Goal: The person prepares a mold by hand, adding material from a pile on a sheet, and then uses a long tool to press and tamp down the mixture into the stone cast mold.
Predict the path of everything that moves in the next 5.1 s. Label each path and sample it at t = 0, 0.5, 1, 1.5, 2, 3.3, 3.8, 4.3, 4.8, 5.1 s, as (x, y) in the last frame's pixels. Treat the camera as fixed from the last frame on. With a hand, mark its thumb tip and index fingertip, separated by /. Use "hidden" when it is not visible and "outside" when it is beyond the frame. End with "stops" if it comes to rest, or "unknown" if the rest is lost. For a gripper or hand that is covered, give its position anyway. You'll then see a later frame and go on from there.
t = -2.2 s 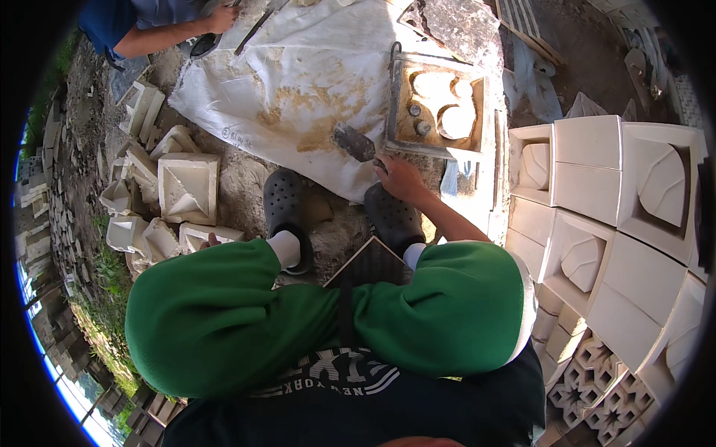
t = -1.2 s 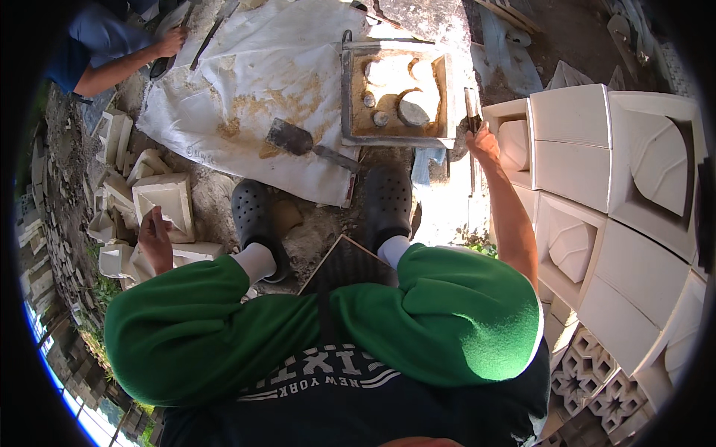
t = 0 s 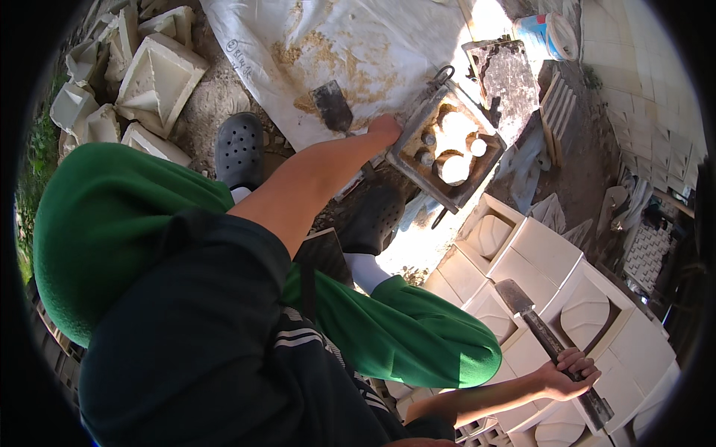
square metal mold with round pegs: (446, 146) (446, 142) (446, 143) (446, 146) (452, 143) (450, 145) (450, 146) (447, 157) (436, 142) (407, 127)
long metal tamping bar: (553, 349) (542, 333) (554, 330) (546, 340) (544, 332) (495, 250) (447, 229) (442, 247) hidden hidden
left hand: (402, 122)/(392, 128) (403, 120)/(393, 121) (401, 123)/(393, 122) (395, 126)/(392, 125) (406, 124)/(399, 125) (406, 113)/(395, 123) (401, 114)/(392, 124) (409, 124)/(397, 127) (405, 109)/(381, 115) (372, 97)/(350, 102)
right hand: (600, 369)/(582, 371) (610, 357)/(588, 359) (620, 360)/(600, 354) (609, 370)/(592, 362) (614, 360)/(594, 355) (520, 221)/(511, 229) (471, 192)/(470, 192) (475, 195)/(470, 185) (468, 188)/(463, 180) (447, 174)/(444, 169)

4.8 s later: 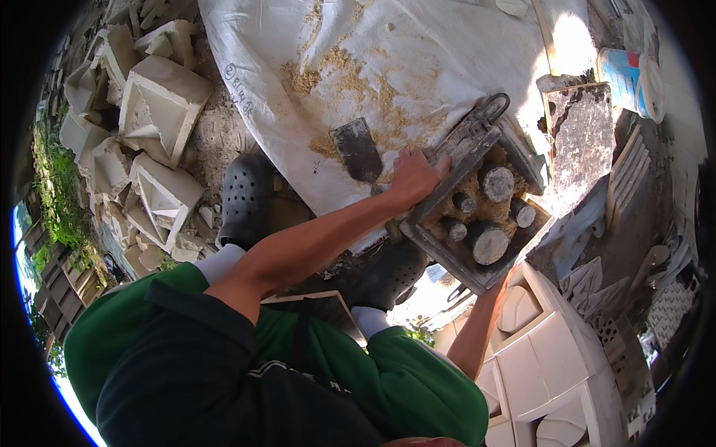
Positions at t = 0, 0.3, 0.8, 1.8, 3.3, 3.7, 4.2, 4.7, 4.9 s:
flat metal trowel: (368, 172) (368, 172) (368, 172) (361, 164) (253, 70) (261, 83) (250, 101) stops
square metal mold with round pegs: (479, 207) (444, 185) (444, 184) (445, 163) (401, 187) stops
long metal tamping bar: hidden hidden hidden hidden hidden (485, 283) (485, 280) (474, 321) (467, 325)
left hand: (448, 162)/(420, 158) (410, 141)/(385, 137) (374, 117)/(366, 117) (402, 210)/(382, 206) (209, 100)/(207, 83) (228, 132)/(221, 108) (257, 94)/(258, 67) (175, 258)/(168, 250) (225, 263)/(220, 256)
right hand: (506, 247)/(504, 233) (486, 230)/(485, 219) (472, 213)/(474, 202) (480, 192)/(466, 180) (479, 253)/(479, 250) (480, 273)/(490, 277) (484, 273)/(486, 280) (477, 285)/(464, 290) (475, 284)/(461, 291)

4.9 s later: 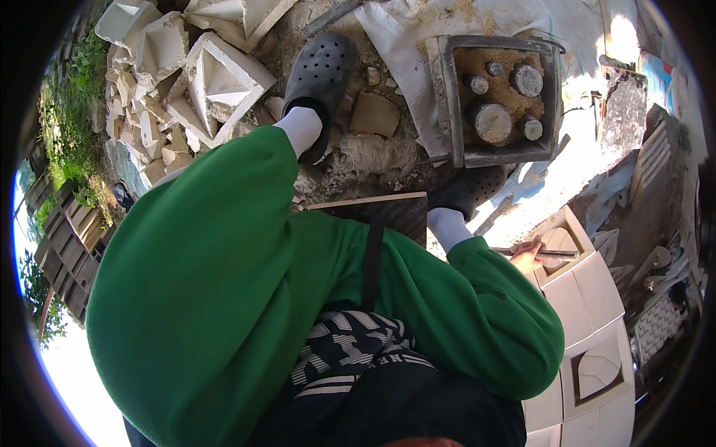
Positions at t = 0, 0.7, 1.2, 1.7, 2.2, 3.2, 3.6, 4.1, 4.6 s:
long metal tamping bar: (526, 253) (641, 295) (615, 304) (592, 225) (597, 254) (549, 255) (550, 240) (575, 235) (557, 250)
left hand: (290, 158)/(283, 151) (300, 144)/(296, 137) outside (456, 88)/(477, 32) (481, 129)/(501, 64) (476, 113)/(489, 32) unknown
right hand: (531, 217)/(517, 222) (680, 308)/(664, 318) (651, 324)/(630, 314) (614, 209)/(599, 218) (624, 243)/(605, 256) (571, 238)/(557, 255) (576, 235)/(561, 252) (598, 220)/(586, 239) (580, 230)/(566, 248)

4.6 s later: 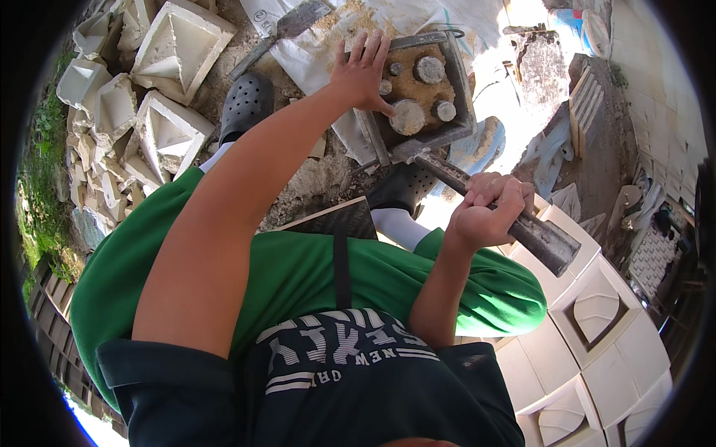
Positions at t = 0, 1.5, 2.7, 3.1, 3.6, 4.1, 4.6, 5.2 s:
long metal tamping bar: (487, 199) (526, 151) (521, 179) (512, 162) (506, 182) (493, 200) (507, 193) (516, 156)
right hand: (504, 173)/(495, 194) (551, 131)/(547, 148) (541, 152)/(532, 167) (536, 146)/(530, 166) (526, 160)/(523, 181) (512, 171)/(510, 194) (527, 165)/(521, 183) (538, 136)/(546, 152)

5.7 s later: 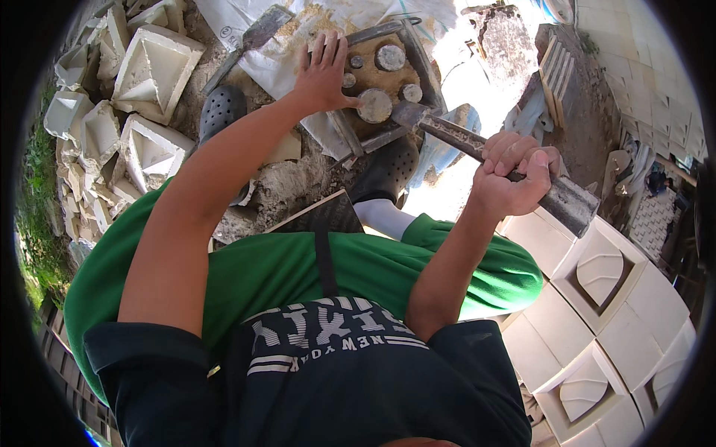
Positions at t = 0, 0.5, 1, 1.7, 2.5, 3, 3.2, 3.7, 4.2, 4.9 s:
long metal tamping bar: (498, 158) (507, 190) (456, 155) (479, 151) (464, 155) (455, 153) (451, 149) (464, 153) (452, 153) (452, 153)
left hand: (354, 103)/(341, 41) (375, 168)/(339, 142) (346, 161)/(333, 127) (363, 182)/(346, 150) (353, 169)/(351, 146) (333, 150)/(336, 129) (339, 157)/(342, 136) (336, 155)/(337, 130) (339, 155)/(341, 132) (335, 155)/(333, 127)
right hand: (543, 158)/(530, 166) (542, 186)/(528, 196) (470, 136)/(465, 157) (497, 126)/(490, 144) (484, 136)/(481, 157) (471, 126)/(467, 154) (470, 129)/(467, 155) (485, 134)/(482, 160) (463, 126)/(456, 146) (468, 132)/(465, 158)

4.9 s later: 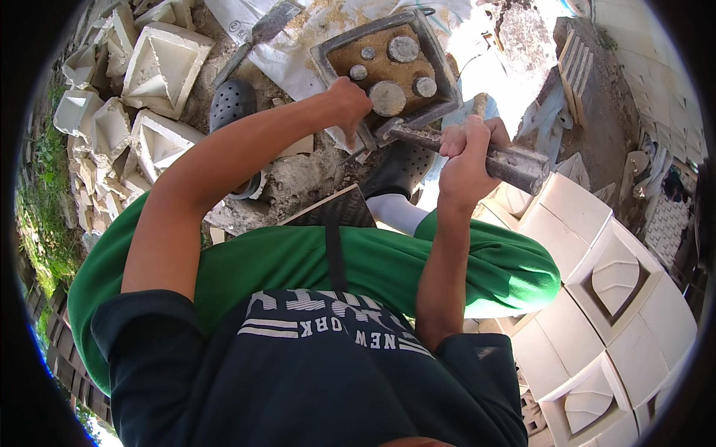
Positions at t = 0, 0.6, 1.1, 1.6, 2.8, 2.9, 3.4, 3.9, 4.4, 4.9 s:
long metal tamping bar: (464, 149) (481, 174) (464, 164) (472, 167) (494, 140) (487, 136) (506, 129) (508, 128) (505, 158) (497, 160)
left hand: (347, 148)/(345, 120) (356, 156)/(356, 129) (360, 161)/(358, 136) (351, 152)/(350, 125) (401, 95)/(396, 89) (402, 95)/(398, 86) (405, 97)/(397, 94) (409, 103)/(397, 100) (415, 107)/(406, 102) (409, 75)/(393, 72)
right hand: (482, 127)/(478, 154) (495, 133)/(489, 161) (472, 115)/(472, 145) (475, 122)/(473, 145) (511, 113)/(509, 138) (510, 117)/(507, 143) (524, 109)/(520, 125) (522, 107)/(521, 128) (527, 131)/(522, 152) (511, 123)/(507, 143)

